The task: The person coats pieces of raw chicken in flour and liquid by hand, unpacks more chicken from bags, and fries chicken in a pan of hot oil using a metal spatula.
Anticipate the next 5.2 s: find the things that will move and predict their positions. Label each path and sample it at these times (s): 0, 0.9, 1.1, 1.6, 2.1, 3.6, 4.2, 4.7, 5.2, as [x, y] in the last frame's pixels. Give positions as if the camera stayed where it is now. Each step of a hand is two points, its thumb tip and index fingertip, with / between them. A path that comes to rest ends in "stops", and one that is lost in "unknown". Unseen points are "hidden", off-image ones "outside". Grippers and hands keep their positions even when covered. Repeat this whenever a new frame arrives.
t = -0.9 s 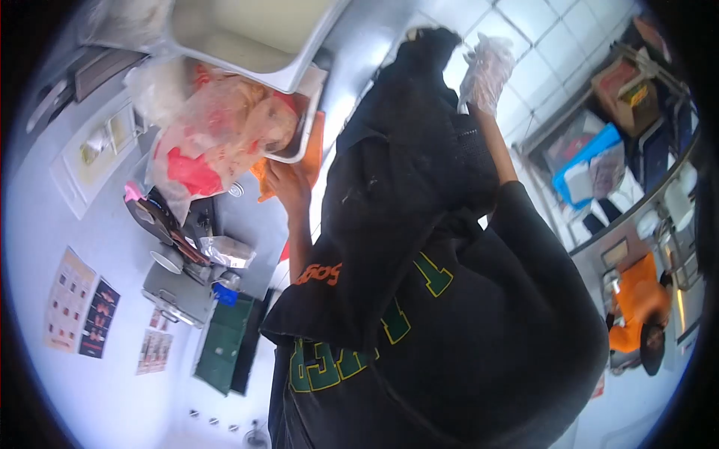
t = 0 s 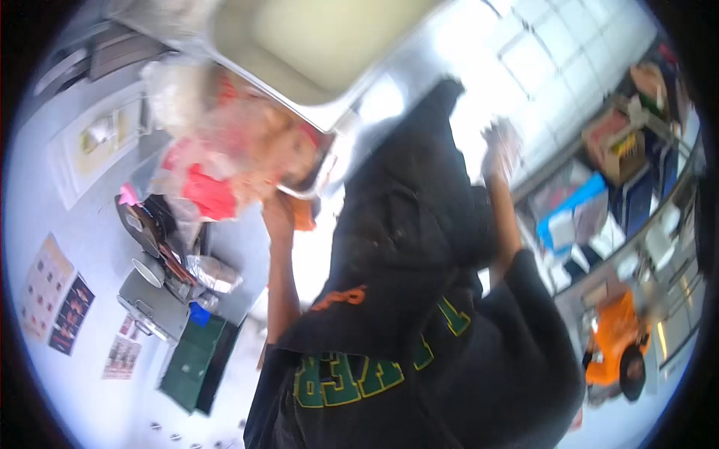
flour-coated chicken piece: hidden [148, 21] [148, 21] outside outside hidden hidden hidden hidden
left hand: [281, 193]/[277, 186] [303, 201]/[293, 195] [309, 202]/[301, 198] [260, 181]/[274, 185] [288, 193]/[283, 192] [265, 157]/[244, 146] [254, 122]/[240, 108] [265, 169]/[249, 162] [270, 169]/[256, 165]

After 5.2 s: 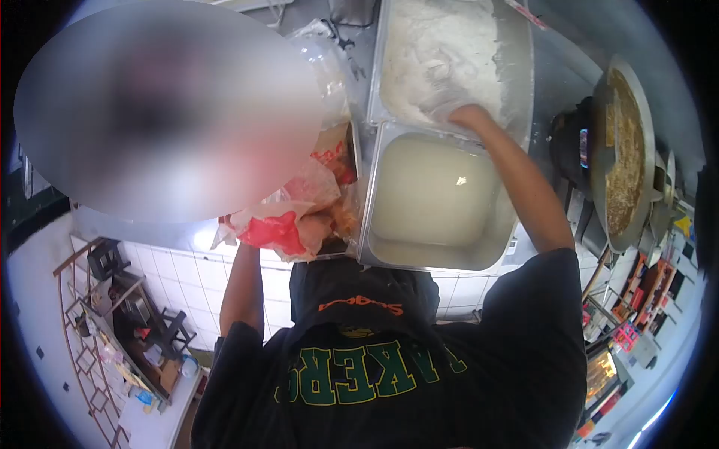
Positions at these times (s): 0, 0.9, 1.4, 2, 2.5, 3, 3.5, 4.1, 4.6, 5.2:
left hand: [269, 205]/[263, 189] [266, 196]/[262, 184] [266, 194]/[262, 184] [259, 337]/[271, 315] [522, 125]/[489, 99] [526, 75]/[506, 94] [581, 105]/[526, 76] [520, 146]/[472, 122] [162, 145]/[147, 141] [109, 151]/[101, 151]
right hand: [436, 114]/[436, 95] [434, 102]/[438, 95] [433, 77]/[434, 66] [495, 44]/[473, 31] [492, 62]/[477, 46] [488, 58]/[469, 35] [564, 163]/[545, 123] [519, 339]/[511, 324] [491, 341]/[483, 325] [339, 362]/[336, 343]

